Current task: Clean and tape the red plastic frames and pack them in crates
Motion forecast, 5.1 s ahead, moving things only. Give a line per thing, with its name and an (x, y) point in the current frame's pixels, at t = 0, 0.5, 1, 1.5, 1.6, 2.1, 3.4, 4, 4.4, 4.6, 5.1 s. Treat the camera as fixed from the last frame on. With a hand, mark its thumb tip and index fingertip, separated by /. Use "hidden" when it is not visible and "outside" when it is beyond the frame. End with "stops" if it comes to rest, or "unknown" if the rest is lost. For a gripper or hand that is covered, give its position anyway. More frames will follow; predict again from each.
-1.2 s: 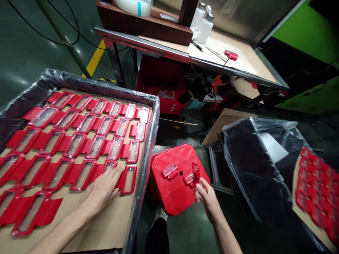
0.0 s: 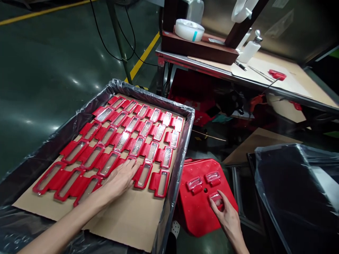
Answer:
red plastic frame: (142, 176) (142, 176) (142, 176) (142, 176) (142, 176) (139, 180) (99, 187) (142, 179) stops
left hand: (130, 178)/(138, 164) (129, 179)/(140, 165) (128, 180)/(138, 166) (127, 182)/(139, 165) (128, 182)/(139, 165) (126, 184)/(139, 170) (86, 201)/(111, 198) (130, 182)/(142, 168) (124, 183)/(134, 169) (92, 174)/(97, 173) (62, 197)/(81, 182)
right hand: (211, 199)/(217, 191) (189, 184)/(184, 175) (150, 157)/(139, 160) (149, 158)/(141, 160) (149, 158)/(141, 161) (151, 160)/(141, 160) (143, 179)/(140, 180) (167, 175)/(163, 173) (160, 175)/(157, 174) (151, 177)/(149, 178) (97, 210)/(102, 191)

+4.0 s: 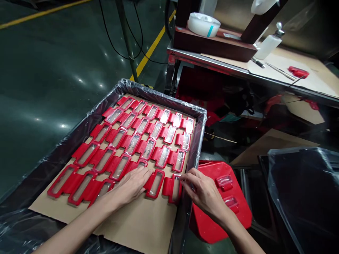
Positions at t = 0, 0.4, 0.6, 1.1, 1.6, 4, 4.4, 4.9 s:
red plastic frame: (103, 192) (103, 192) (103, 192) (97, 200) (84, 217) (121, 226) stops
red plastic frame: (84, 188) (84, 188) (84, 188) (84, 188) (84, 188) (90, 184) (80, 195) (80, 195)
left hand: (142, 186)/(154, 171) (137, 188)/(146, 173) (106, 179)/(110, 177) (76, 201)/(93, 186) (78, 204)/(96, 186) (90, 204)/(103, 193) (75, 176)/(85, 174) (81, 177)/(85, 179)
right hand: (185, 182)/(180, 180) (177, 182)/(173, 181) (168, 184)/(164, 185) (111, 215)/(115, 195) (99, 233)/(105, 207) (94, 167)/(82, 170) (93, 168)/(85, 169) (99, 169)/(85, 170)

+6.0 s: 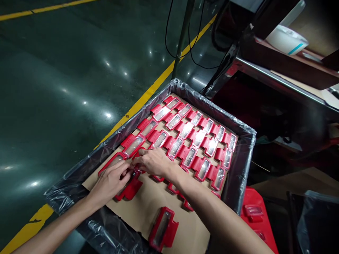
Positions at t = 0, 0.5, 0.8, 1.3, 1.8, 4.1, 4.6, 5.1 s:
red plastic frame: (164, 229) (164, 229) (164, 229) (164, 229) (164, 229) (164, 229) (193, 252) outside
red plastic frame: (130, 185) (130, 185) (130, 185) (130, 185) (128, 187) (166, 226) stops
red plastic frame: (112, 164) (112, 164) (112, 164) (112, 164) (112, 164) (133, 243) (145, 253) (202, 241)
left hand: (129, 170)/(132, 172) (129, 171)/(132, 173) (128, 172)/(132, 172) (129, 173)/(131, 176) (125, 177)/(131, 180) (91, 250)/(121, 190) outside/(134, 192) unknown
right hand: (138, 166)/(131, 163) (135, 165)/(136, 166) (133, 166)/(132, 167) (138, 161)/(139, 164) (138, 160)/(139, 163) (208, 244)/(200, 244) outside/(199, 240) outside

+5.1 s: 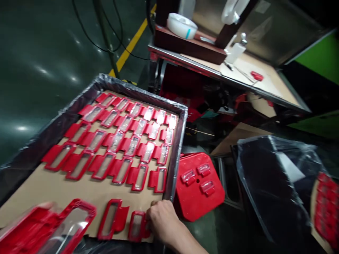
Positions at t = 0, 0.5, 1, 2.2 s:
red plastic frame: (139, 226) (205, 203) (217, 197) (228, 193)
red plastic frame: (135, 214) (173, 198) (194, 190) (201, 197)
right hand: (153, 226)/(153, 225) (222, 211)/(221, 217) (231, 202)/(233, 207) (183, 225)/(176, 215)

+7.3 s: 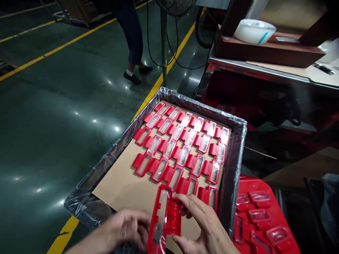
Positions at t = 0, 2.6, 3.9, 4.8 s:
left hand: (140, 215)/(154, 218) (135, 165)/(140, 154) (143, 154)/(143, 154) (143, 154)/(143, 155)
right hand: (175, 237)/(181, 196) (284, 231)/(283, 226) (145, 148)/(145, 152) (144, 147)/(145, 151)

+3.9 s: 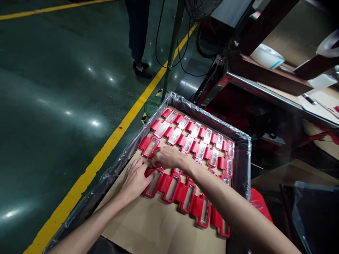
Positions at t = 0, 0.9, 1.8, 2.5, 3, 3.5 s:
red plastic frame: hidden hidden hidden (129, 213) (166, 216) (149, 183)
left hand: (155, 170)/(153, 169) (154, 170)/(152, 170) (137, 188)/(150, 174) (126, 230)/(146, 206) (160, 232)/(161, 209) (136, 185)/(148, 171)
right hand: (158, 163)/(156, 167) (156, 161)/(155, 165) (163, 160)/(151, 161) (184, 223)/(180, 210) outside outside

